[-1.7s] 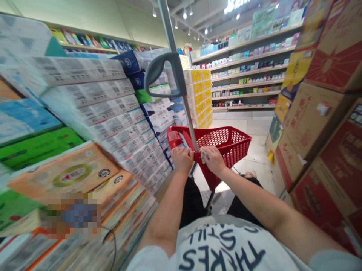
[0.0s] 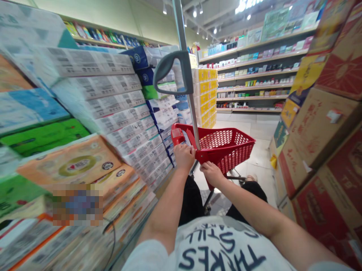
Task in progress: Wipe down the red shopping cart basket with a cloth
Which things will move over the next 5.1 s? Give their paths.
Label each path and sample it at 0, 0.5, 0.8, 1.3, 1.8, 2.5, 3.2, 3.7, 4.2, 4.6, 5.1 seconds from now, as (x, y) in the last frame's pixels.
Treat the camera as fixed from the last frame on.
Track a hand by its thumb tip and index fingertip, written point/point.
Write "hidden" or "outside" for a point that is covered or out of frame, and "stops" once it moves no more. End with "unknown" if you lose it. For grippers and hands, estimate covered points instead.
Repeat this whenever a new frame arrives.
red shopping cart: (216, 150) (216, 149) (216, 149) (216, 149) (216, 150) (215, 153) (215, 155) (215, 154) (215, 157) stops
small white cloth: (203, 169) (204, 160) (203, 154) (200, 152) (199, 149) (194, 159) (197, 160) (196, 160) (198, 161) stops
left hand: (192, 147)/(192, 152) (192, 147)/(192, 152) (192, 148)/(191, 153) (194, 152)/(194, 150) (192, 153)/(192, 153) (184, 154)/(185, 155) (186, 155)/(187, 156) stops
right hand: (202, 170)/(199, 171) (205, 161)/(201, 163) (204, 152)/(199, 147) (201, 149)/(198, 148) (197, 148)/(197, 152) (193, 154)/(192, 154) (198, 159)/(193, 153) (197, 155)/(196, 154) (196, 159)/(196, 155) (197, 158)/(196, 153) (197, 157)/(196, 155)

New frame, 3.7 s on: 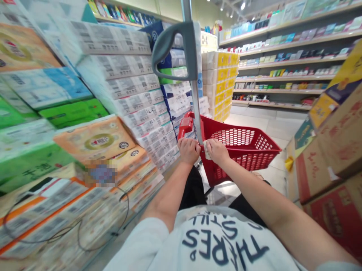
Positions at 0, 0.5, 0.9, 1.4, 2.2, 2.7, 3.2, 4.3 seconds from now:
small white cloth: (206, 150) (208, 151) (208, 152) (209, 152) (209, 152) (205, 151) (199, 149) (199, 147)
right hand: (208, 145)/(207, 144) (206, 149)/(207, 145) (208, 148)/(207, 143) (208, 147)/(207, 145) (210, 152)/(208, 144) (206, 151)/(204, 144) (202, 133)/(201, 128) (196, 151)/(195, 142)

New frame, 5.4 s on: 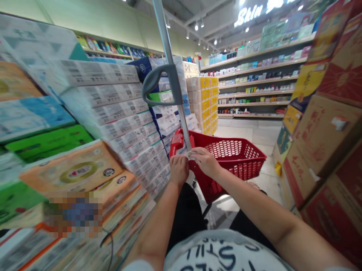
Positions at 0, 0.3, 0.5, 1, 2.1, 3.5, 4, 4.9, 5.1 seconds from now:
small white cloth: (188, 155) (194, 162) (195, 160) (198, 168) (204, 166) (209, 161) (209, 160) (208, 162) (209, 167)
left hand: (187, 161)/(189, 158) (189, 160)/(189, 158) (189, 159)/(189, 158) (189, 159)/(190, 159) (193, 159)/(195, 158) stops
right hand: (196, 157)/(188, 156) (198, 166)/(192, 162) (200, 164)/(193, 162) (201, 173)/(196, 172) (211, 173)/(203, 171) (215, 164)/(206, 157) (216, 164)/(206, 157) (213, 165)/(206, 157) (213, 171)/(205, 161)

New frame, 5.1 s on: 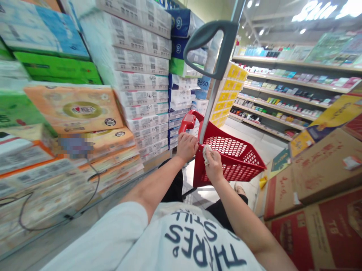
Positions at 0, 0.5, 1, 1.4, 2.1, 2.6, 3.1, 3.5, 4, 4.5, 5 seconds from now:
small white cloth: (206, 154) (200, 160) (197, 163) (197, 163) (198, 165) (197, 173) (197, 172) (198, 165) (200, 163) (197, 165) (197, 171)
right hand: (208, 159)/(205, 147) (204, 165)/(198, 157) (199, 167)/(193, 160) (200, 169)/(193, 162) (201, 169)/(194, 163) (199, 174)/(193, 170) (200, 170)/(194, 165) (200, 166)/(195, 162) (201, 165)/(196, 160) (198, 166)/(193, 161) (198, 168)/(193, 165)

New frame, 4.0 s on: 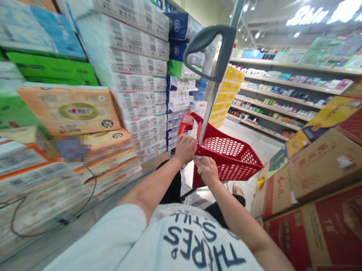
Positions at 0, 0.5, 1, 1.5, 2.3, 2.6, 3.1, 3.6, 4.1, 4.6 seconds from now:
red shopping cart: (219, 152) (219, 152) (218, 153) (218, 152) (218, 152) (218, 152) (218, 154) (217, 155) (214, 153) (213, 147)
small white cloth: (199, 164) (196, 166) (196, 172) (197, 165) (209, 147) (205, 148) (206, 151) (205, 152) (203, 150) (200, 149)
left hand: (196, 144)/(197, 143) (196, 145)/(197, 144) (196, 145)/(197, 144) (196, 145)/(197, 144) (196, 145)/(196, 144) (196, 145)/(196, 145) (195, 146)/(196, 146) (195, 145)/(195, 145) (193, 144)/(194, 144) (189, 142)/(190, 142)
right hand: (200, 166)/(195, 161) (196, 167)/(192, 163) (197, 169)/(192, 166) (198, 165)/(193, 161) (211, 153)/(208, 144) (208, 153)/(204, 147) (209, 151)/(206, 145) (208, 154)/(202, 144) (200, 155)/(199, 144) (200, 150)/(198, 144)

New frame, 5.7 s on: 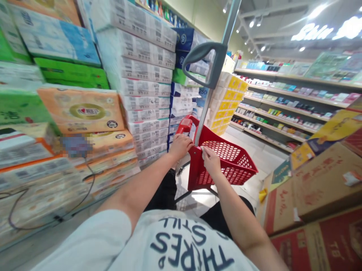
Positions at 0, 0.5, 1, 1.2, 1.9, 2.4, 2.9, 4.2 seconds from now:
small white cloth: (204, 153) (204, 153) (198, 160) (196, 159) (192, 164) (193, 164) (192, 173) (194, 162)
left hand: (194, 144)/(193, 144) (194, 144)/(193, 144) (195, 145)/(194, 146) (195, 145)/(194, 146) (196, 145)/(195, 146) (197, 146)/(196, 147) (197, 147)/(197, 147) (197, 149)/(200, 143)
right hand: (204, 150)/(200, 146) (204, 154)/(202, 151) (200, 163)/(195, 160) (198, 165)/(193, 161) (193, 167)/(190, 164) (194, 170)/(191, 166) (192, 174)/(190, 172) (193, 168)/(190, 164)

